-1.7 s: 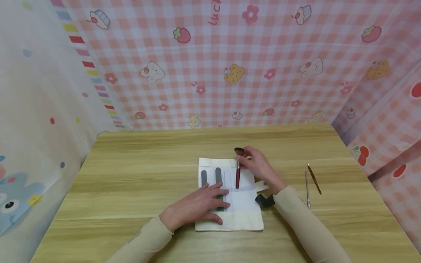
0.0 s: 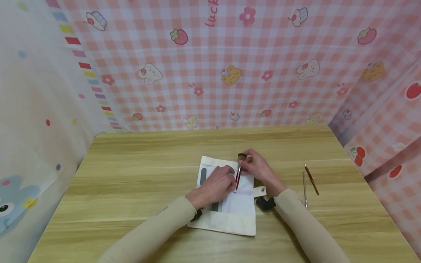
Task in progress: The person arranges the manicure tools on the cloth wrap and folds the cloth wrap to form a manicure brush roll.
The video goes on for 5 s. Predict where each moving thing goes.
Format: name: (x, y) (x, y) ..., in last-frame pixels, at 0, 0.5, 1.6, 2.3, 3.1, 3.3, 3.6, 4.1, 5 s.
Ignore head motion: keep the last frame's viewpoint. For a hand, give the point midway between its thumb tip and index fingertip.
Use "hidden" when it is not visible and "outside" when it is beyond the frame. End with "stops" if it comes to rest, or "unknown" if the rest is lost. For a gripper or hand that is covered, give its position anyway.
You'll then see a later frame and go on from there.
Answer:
fluffy brush with red handle: (239, 172) (237, 176) (234, 187) (232, 193) (228, 193) stops
left hand: (232, 186) (232, 185) (227, 194) (225, 195) (223, 197) (226, 200) stops
right hand: (238, 157) (236, 162) (233, 168) (232, 168) (267, 159) (278, 160) (291, 162) (300, 166) (294, 178)

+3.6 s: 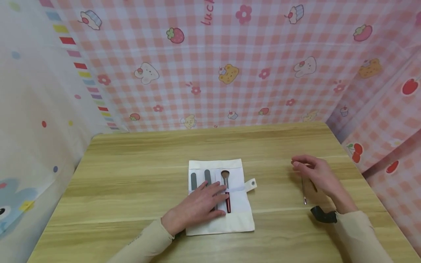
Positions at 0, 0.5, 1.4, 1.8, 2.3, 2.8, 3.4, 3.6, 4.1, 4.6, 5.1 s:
silver metal cuticle pusher: (304, 188) (304, 188) (302, 188) (299, 184) (295, 179) (283, 169) (264, 162) (258, 160) (246, 160) (236, 167) (233, 168)
right hand: (289, 160) (298, 164) (292, 176) (291, 178) (287, 167) (278, 157) (262, 148) (255, 146) (243, 147) (234, 151) (231, 152)

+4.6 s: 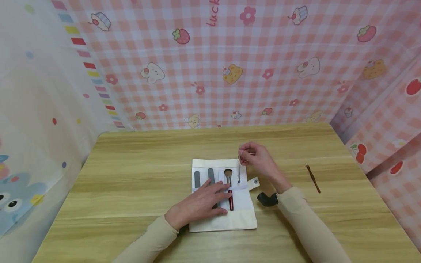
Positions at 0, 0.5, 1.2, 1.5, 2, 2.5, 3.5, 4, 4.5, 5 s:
silver metal cuticle pusher: (239, 166) (236, 167) (236, 170) (236, 174) (236, 180) (237, 185) (237, 190) stops
right hand: (237, 150) (235, 151) (234, 155) (233, 157) (233, 162) (233, 167) (236, 170) (257, 157) (284, 151) (302, 154)

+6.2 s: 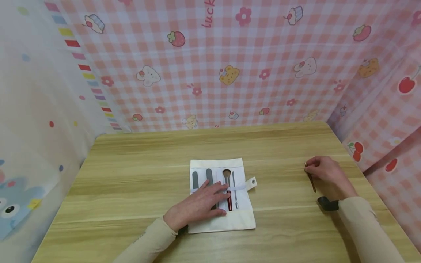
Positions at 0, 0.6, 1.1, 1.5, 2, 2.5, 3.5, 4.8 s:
thin red nail art brush: (310, 178) (309, 177) (305, 169) (297, 166) (288, 162) (279, 159) (258, 160) (242, 169)
right hand: (299, 166) (299, 162) (297, 153) (292, 148) (284, 144) (275, 141) (256, 142) (240, 152)

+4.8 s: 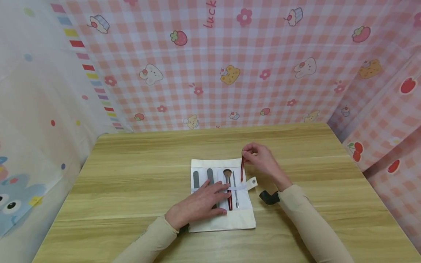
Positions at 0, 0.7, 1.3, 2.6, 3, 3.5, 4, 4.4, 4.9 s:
thin red nail art brush: (242, 167) (241, 178) (241, 184) (241, 188) (241, 188) (241, 188) (241, 188) (239, 186) (237, 177)
right hand: (240, 152) (238, 161) (237, 166) (257, 168) (260, 180) (256, 197) (250, 210) (250, 207) (254, 193)

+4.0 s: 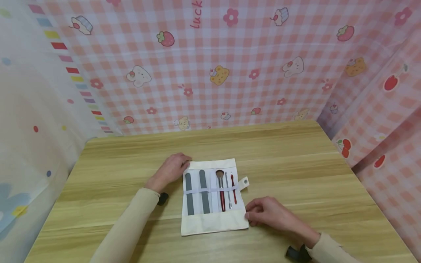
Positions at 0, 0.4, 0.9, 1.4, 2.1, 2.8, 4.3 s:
white cloth wrap: (213, 197) (211, 197) (212, 196) (214, 196) (215, 195) (211, 193) (211, 187)
fluffy brush with red handle: (222, 191) (220, 190) (220, 185) (219, 183) (216, 182) (211, 180) (209, 180)
silver metal cuticle pusher: (228, 191) (226, 189) (225, 182) (223, 180) (218, 177) (210, 176) (209, 175)
thin red nail art brush: (234, 188) (232, 186) (229, 178) (226, 174) (219, 171) (209, 170) (208, 170)
left hand: (191, 161) (185, 164) (178, 172) (177, 180) (177, 198) (177, 212) (178, 194)
right hand: (242, 210) (243, 207) (247, 193) (249, 184) (245, 170) (234, 158) (234, 202)

